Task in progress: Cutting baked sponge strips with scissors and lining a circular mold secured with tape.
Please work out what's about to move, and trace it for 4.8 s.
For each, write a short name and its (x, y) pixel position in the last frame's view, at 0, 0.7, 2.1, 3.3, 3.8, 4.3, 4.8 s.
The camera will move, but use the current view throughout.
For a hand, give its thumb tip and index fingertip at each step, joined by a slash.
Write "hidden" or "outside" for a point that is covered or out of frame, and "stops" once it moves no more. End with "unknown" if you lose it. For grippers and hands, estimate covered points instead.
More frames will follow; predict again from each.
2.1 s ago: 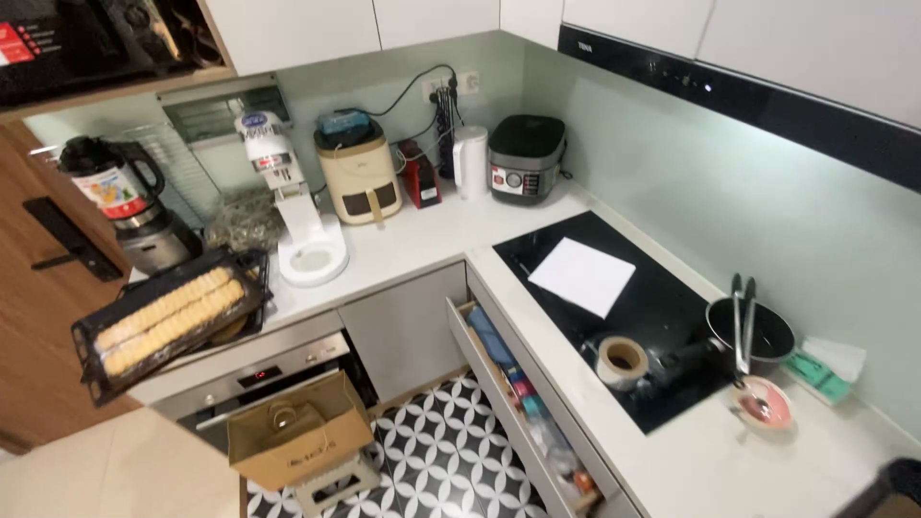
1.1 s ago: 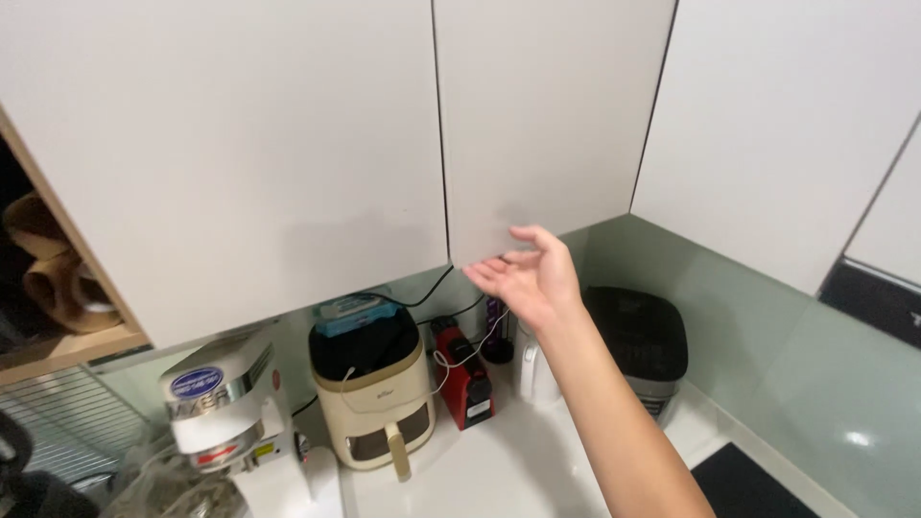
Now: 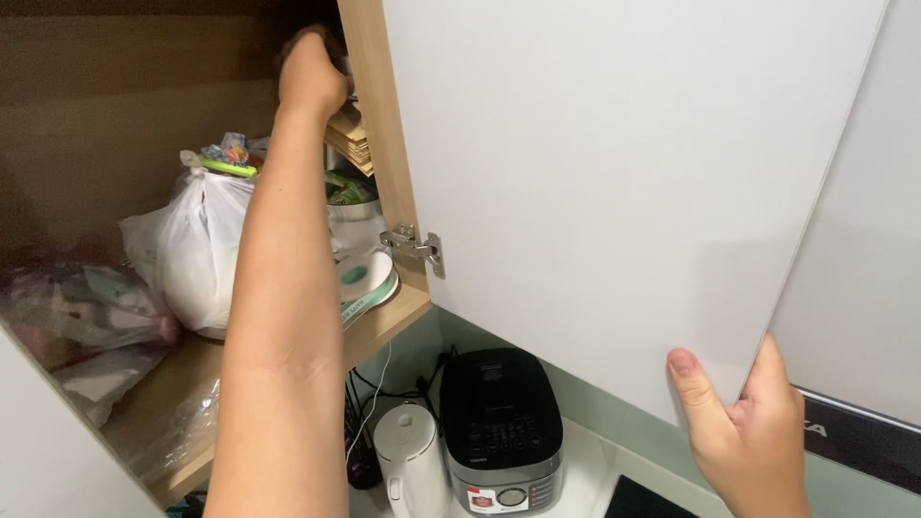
white cabinet door: (619, 180) (642, 203) hidden (788, 417) stops
left hand: (350, 77)/(333, 38) (266, 102)/(250, 38) outside outside outside outside outside
right hand: (677, 353)/(710, 323) (700, 337)/(733, 325) outside outside outside outside outside

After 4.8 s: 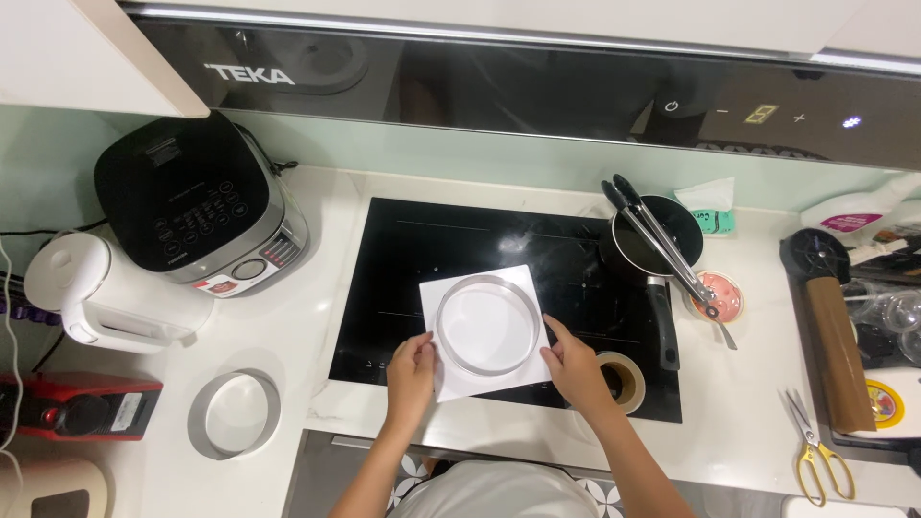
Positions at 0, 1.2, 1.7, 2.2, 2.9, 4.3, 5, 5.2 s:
smaller metal cake ring: (235, 413) (214, 407) (490, 319) (494, 317) (494, 317) (494, 317) (492, 327) (494, 330)
left hand: (430, 343)/(432, 336) (210, 442)/(208, 442) (456, 327)/(455, 313) (511, 441)/(502, 415) (477, 381)/(488, 348) (453, 311)/(452, 278) (467, 305)/(468, 288) (470, 308)/(477, 290)
right hand: (541, 352)/(544, 317) (546, 371)/(551, 330) (619, 367)/(609, 342) (633, 357)/(634, 350) (601, 403)/(598, 367) (547, 333)/(548, 320) (521, 303)/(536, 287) (507, 303)/(515, 279)

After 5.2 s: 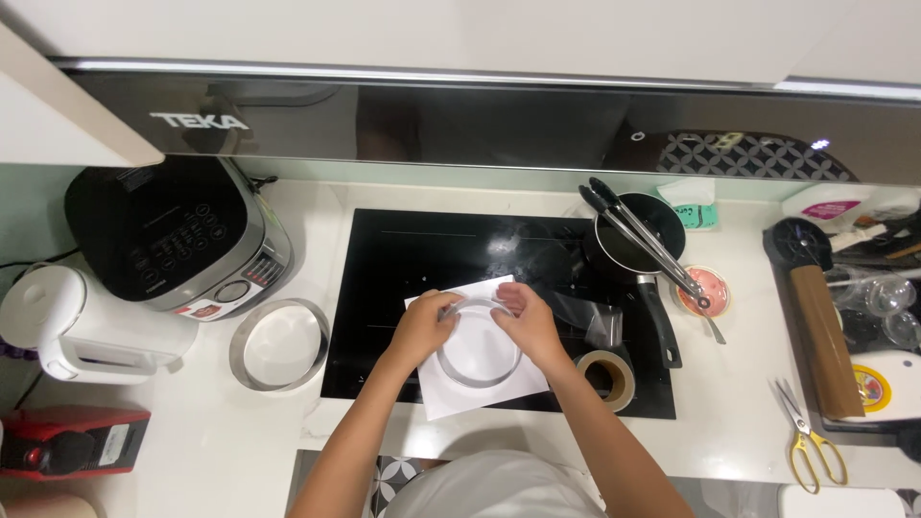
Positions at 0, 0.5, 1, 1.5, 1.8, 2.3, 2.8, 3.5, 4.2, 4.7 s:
smaller metal cake ring: (479, 342) (473, 339) (467, 333) (473, 335) (476, 335) (459, 344) (474, 234) (448, 341) (465, 332) (465, 332)
gold-handled scissors: (806, 436) (806, 436) (806, 436) (806, 436) (806, 436) (806, 436) (806, 436) (806, 436) (785, 412) (662, 414)
left hand: (455, 320)/(462, 301) (465, 302)/(470, 291) (419, 282)/(428, 295) (449, 307)/(440, 293) (454, 310)/(444, 293) (393, 337)/(390, 336) (382, 477)/(376, 467) outside/(495, 489) (613, 494)/(609, 491) (545, 421)/(563, 431)
right hand: (493, 313)/(500, 288) (486, 301)/(487, 297) (487, 299)/(492, 297) (506, 309)/(516, 310) (552, 356)/(555, 365) (500, 348)/(508, 327) (511, 243)/(513, 247) (486, 347)/(494, 337) (767, 412)/(781, 412) (605, 436)/(587, 413)

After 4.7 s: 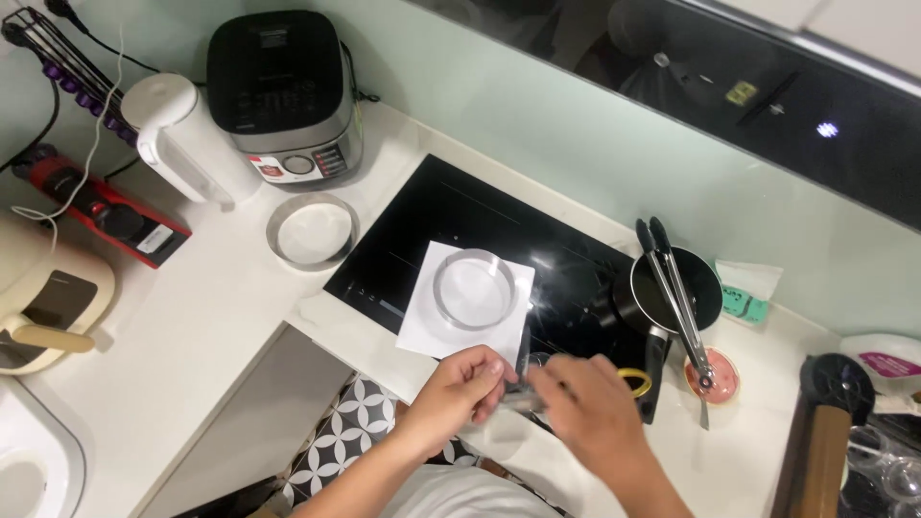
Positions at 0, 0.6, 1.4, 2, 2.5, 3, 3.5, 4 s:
smaller metal cake ring: (475, 289) (475, 289) (471, 284) (475, 300) (474, 296) (516, 295) (574, 294) (712, 356)
gold-handled scissors: (597, 383) (598, 384) (585, 348) (585, 348) (585, 348) (585, 348) (593, 354) (550, 403)
left hand: (499, 365)/(510, 383) (366, 291)/(392, 297) (442, 266)/(455, 251) (457, 273)/(481, 262) (465, 281)/(481, 269) (479, 271)/(476, 257) (581, 369)/(578, 348) (559, 436)/(570, 411)
right hand: (544, 402)/(537, 369) (526, 396)/(534, 376) (535, 301)/(538, 281) (498, 278)/(515, 258) (488, 270)/(502, 247) (543, 272)/(563, 258) (590, 305)/(601, 299) (668, 325)/(668, 316)

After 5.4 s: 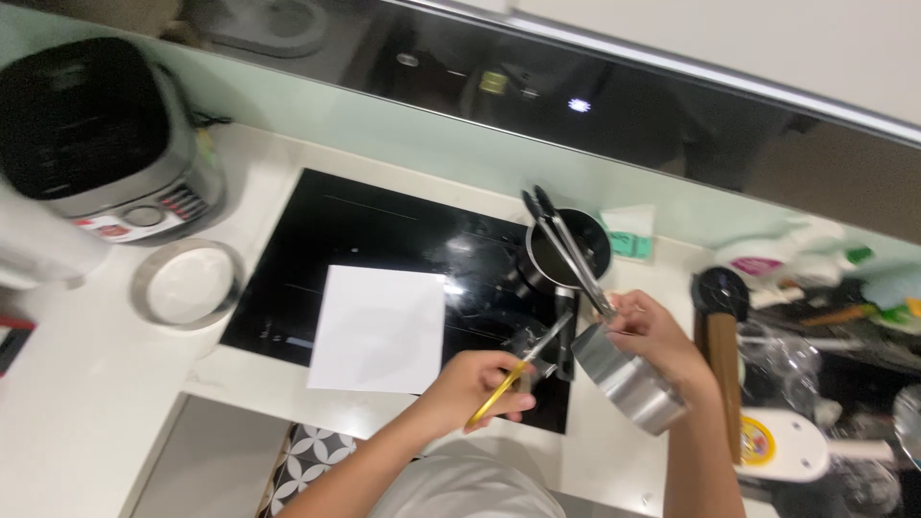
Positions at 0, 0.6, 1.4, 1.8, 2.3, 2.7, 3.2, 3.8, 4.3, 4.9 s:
smaller metal cake ring: (629, 377) (389, 318) (378, 307) (378, 307) (378, 307) (387, 309) (396, 317) stops
white square cake board: (378, 329) (378, 329) (378, 329) (378, 329) (378, 329) (378, 329) (378, 329) (378, 329) (400, 323) (396, 322)
roll of clear plastic tape: (509, 378) (509, 378) (509, 378) (509, 378) (509, 378) (509, 378) (509, 378) (509, 378) (509, 378) (532, 405)
gold-handled scissors: (517, 371) (275, 320) stops
clear plastic strip: (612, 345) (407, 282) (393, 352) (396, 341) (387, 348) (393, 347) (395, 355) (404, 353) stops
left hand: (521, 392)/(519, 380) (270, 335)/(257, 314) (318, 278)/(316, 275) (363, 271)/(365, 269) (348, 272)/(349, 272) (372, 281)/(376, 264) (395, 280)/(388, 277) (335, 314)/(342, 283) (361, 348)/(356, 305) (510, 404)/(530, 387)
right hand: (609, 341)/(613, 309) (406, 279)/(399, 269) (443, 273)/(434, 258) (399, 278)/(383, 262) (387, 290)/(366, 277) (403, 307)/(416, 249) (405, 367)/(432, 277) (418, 366)/(434, 302) (424, 358)/(436, 304) (534, 409)/(536, 399)

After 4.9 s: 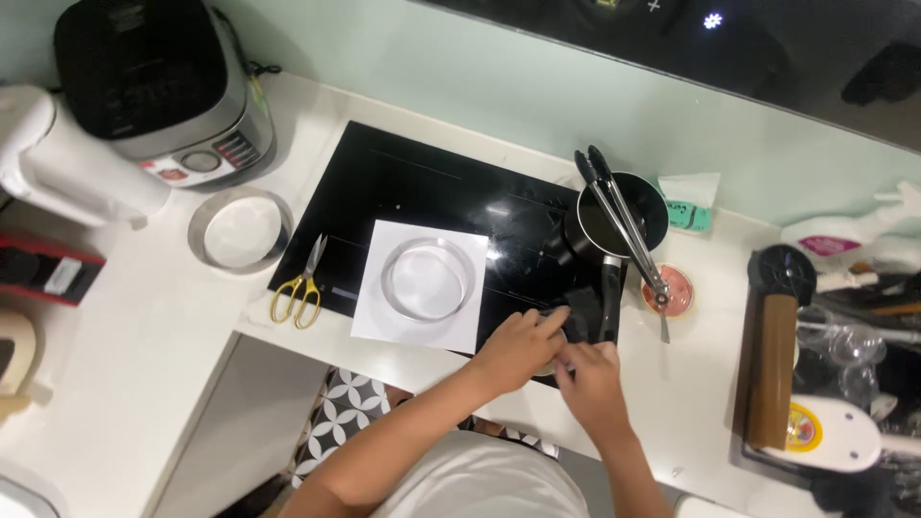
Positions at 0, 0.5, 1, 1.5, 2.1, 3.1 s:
roll of clear plastic tape: (554, 363) (543, 346) (548, 350) (552, 392) (173, 229) (126, 258)
left hand: (532, 358)/(553, 342) (496, 401)/(498, 361) (534, 360)/(517, 333) (535, 380)/(533, 355) (168, 239)/(155, 246) (338, 284)/(342, 277)
right hand: (556, 365)/(559, 355) (563, 397)/(554, 384) (556, 344)/(578, 315) (548, 351)/(550, 315) (474, 297)/(472, 275) (466, 288)/(462, 281)

